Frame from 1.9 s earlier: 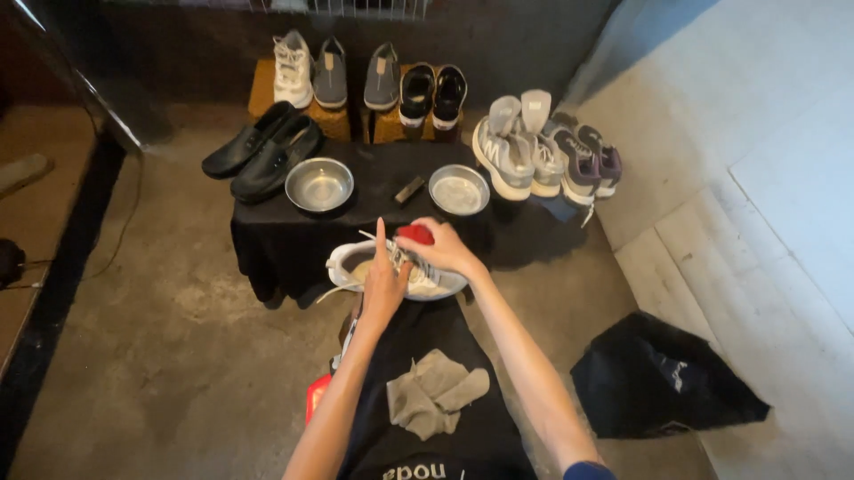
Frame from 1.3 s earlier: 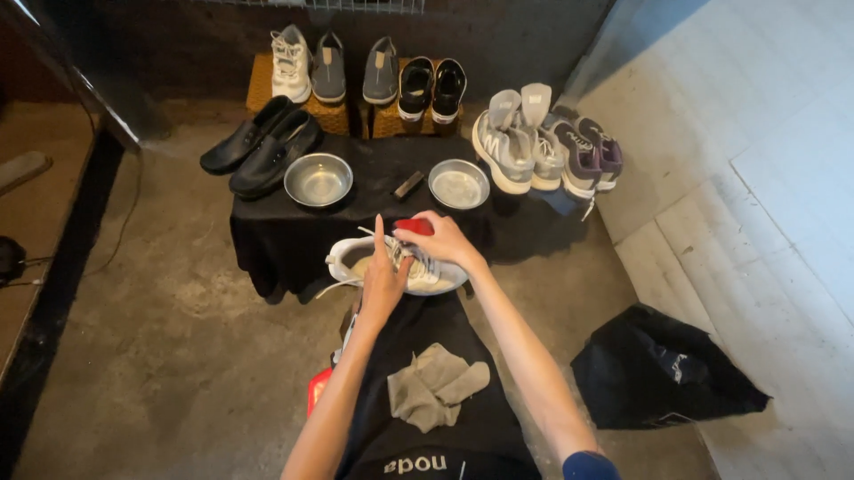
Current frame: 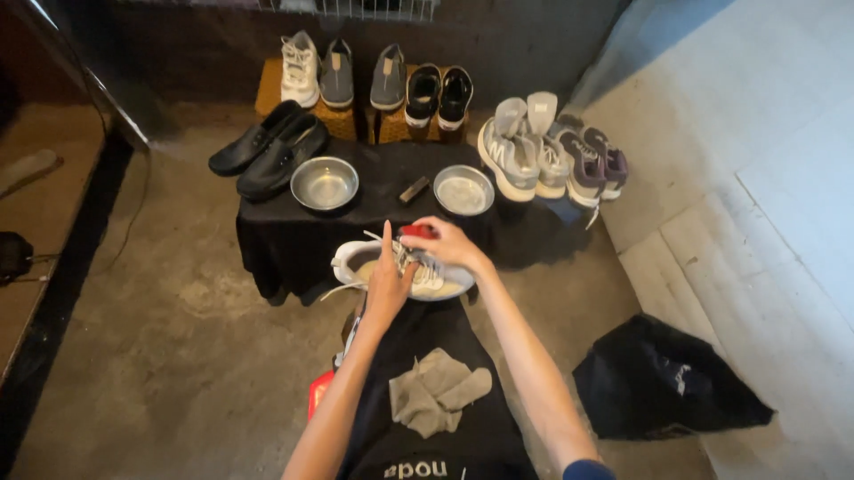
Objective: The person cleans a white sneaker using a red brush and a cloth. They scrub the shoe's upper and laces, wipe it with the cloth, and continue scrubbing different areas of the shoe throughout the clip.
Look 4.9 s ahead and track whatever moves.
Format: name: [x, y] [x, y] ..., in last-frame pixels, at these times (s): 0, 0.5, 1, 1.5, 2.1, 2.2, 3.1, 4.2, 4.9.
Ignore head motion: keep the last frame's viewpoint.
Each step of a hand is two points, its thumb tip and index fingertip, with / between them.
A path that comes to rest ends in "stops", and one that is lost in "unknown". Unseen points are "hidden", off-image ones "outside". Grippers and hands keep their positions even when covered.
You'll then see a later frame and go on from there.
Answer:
red brush: [419, 233] [418, 233] [420, 231] [421, 230] [420, 232] [418, 229] [426, 229] [430, 236] [437, 234]
right hand: [399, 242]/[413, 225] [395, 241]/[413, 228] [398, 236]/[420, 225] [400, 238]/[424, 224] [398, 238]/[419, 227] [395, 233]/[412, 225] [405, 236]/[427, 226] [409, 246]/[427, 231] [416, 246]/[443, 228]

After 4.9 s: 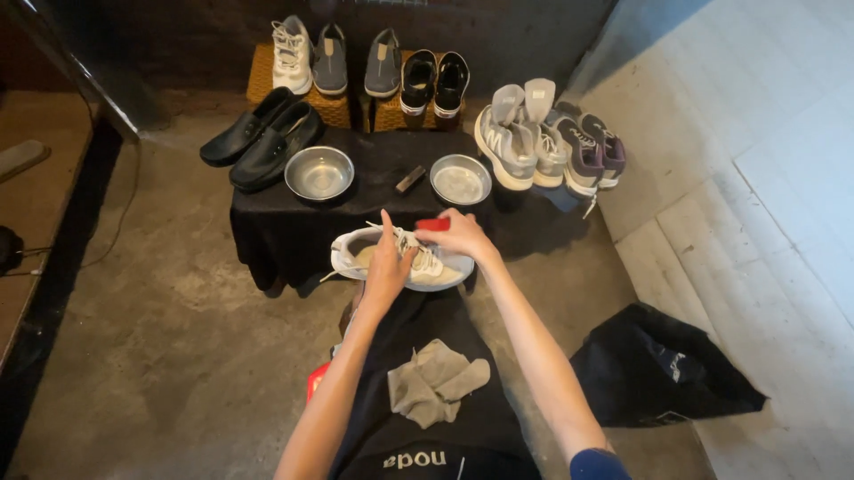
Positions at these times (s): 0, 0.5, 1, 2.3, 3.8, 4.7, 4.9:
red brush: [434, 225] [458, 233] [457, 234] [449, 239] [452, 233] [451, 264] [458, 233]
right hand: [412, 237]/[439, 220] [435, 240]/[473, 224] [437, 250]/[463, 225] [446, 272]/[440, 213] [447, 270]/[446, 205] [452, 303]/[443, 243] [450, 267]/[458, 213]

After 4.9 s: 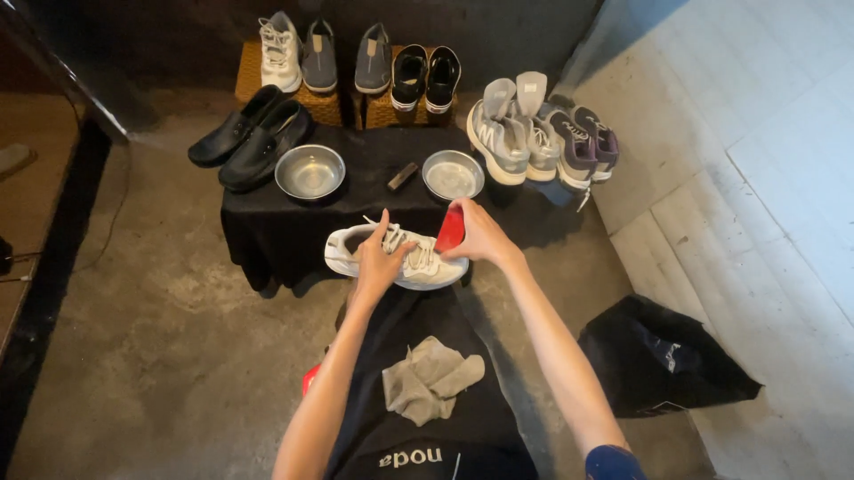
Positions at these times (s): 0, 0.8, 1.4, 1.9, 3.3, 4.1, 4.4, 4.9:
red brush: [451, 229] [439, 243] [440, 231] [443, 229] [420, 226] [426, 229] [413, 227] [422, 229]
left hand: [415, 246]/[386, 210] [411, 247]/[381, 214] [410, 255]/[380, 219] [409, 258]/[379, 219] stops
right hand: [444, 264]/[451, 209] [436, 279]/[436, 218] [418, 245]/[442, 221] [419, 236]/[452, 224] [398, 234]/[423, 220] [402, 234]/[430, 223] [387, 234]/[417, 221] [398, 234]/[429, 224]

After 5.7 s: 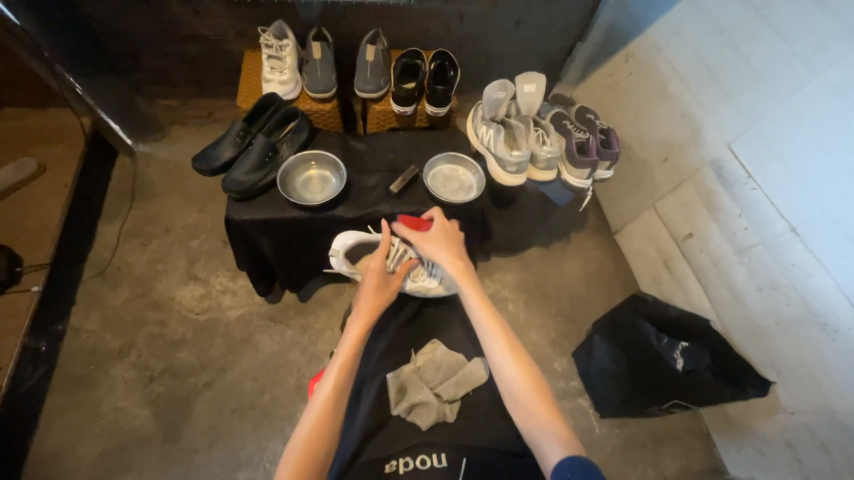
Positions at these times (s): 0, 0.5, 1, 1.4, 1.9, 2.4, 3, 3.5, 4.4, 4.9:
red brush: [415, 224] [431, 233] [442, 236] [441, 236] [458, 243] [464, 249] [456, 245] [445, 233] [447, 234] [448, 247]
left hand: [418, 265]/[387, 221] [413, 263]/[384, 220] [410, 256]/[381, 217] [414, 255]/[387, 217] stops
right hand: [391, 228]/[423, 221] [408, 237]/[435, 229] [418, 242]/[449, 231] [417, 241]/[450, 230] [436, 252]/[467, 237] [431, 263]/[463, 241] [454, 278]/[445, 220] [446, 272]/[432, 208] [445, 267]/[436, 211] [449, 281]/[436, 222]

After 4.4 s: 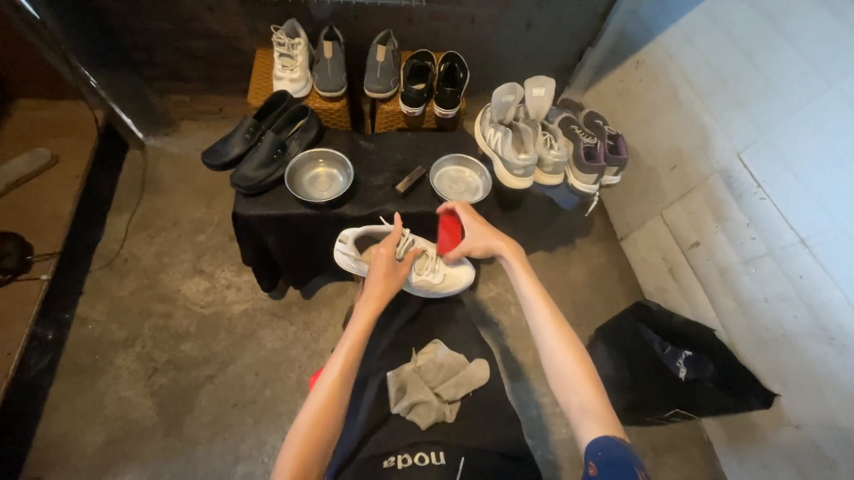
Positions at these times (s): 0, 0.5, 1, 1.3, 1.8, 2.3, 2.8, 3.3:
red brush: [450, 233] [451, 247] [448, 272] [456, 247] [444, 271] [450, 250] [454, 241] [442, 270]
left hand: [418, 252]/[397, 215] [415, 248]/[395, 211] [415, 243]/[391, 210] [414, 243]/[390, 210] [413, 240]/[388, 208] [409, 237]/[382, 208] [408, 237]/[381, 207] [414, 241]/[389, 208]
right hand: [447, 266]/[439, 210] [450, 281]/[440, 222] [448, 311]/[435, 247] [443, 274]/[450, 217] [439, 307]/[430, 243] [440, 283]/[443, 218] [442, 272]/[454, 209] [439, 306]/[427, 240]

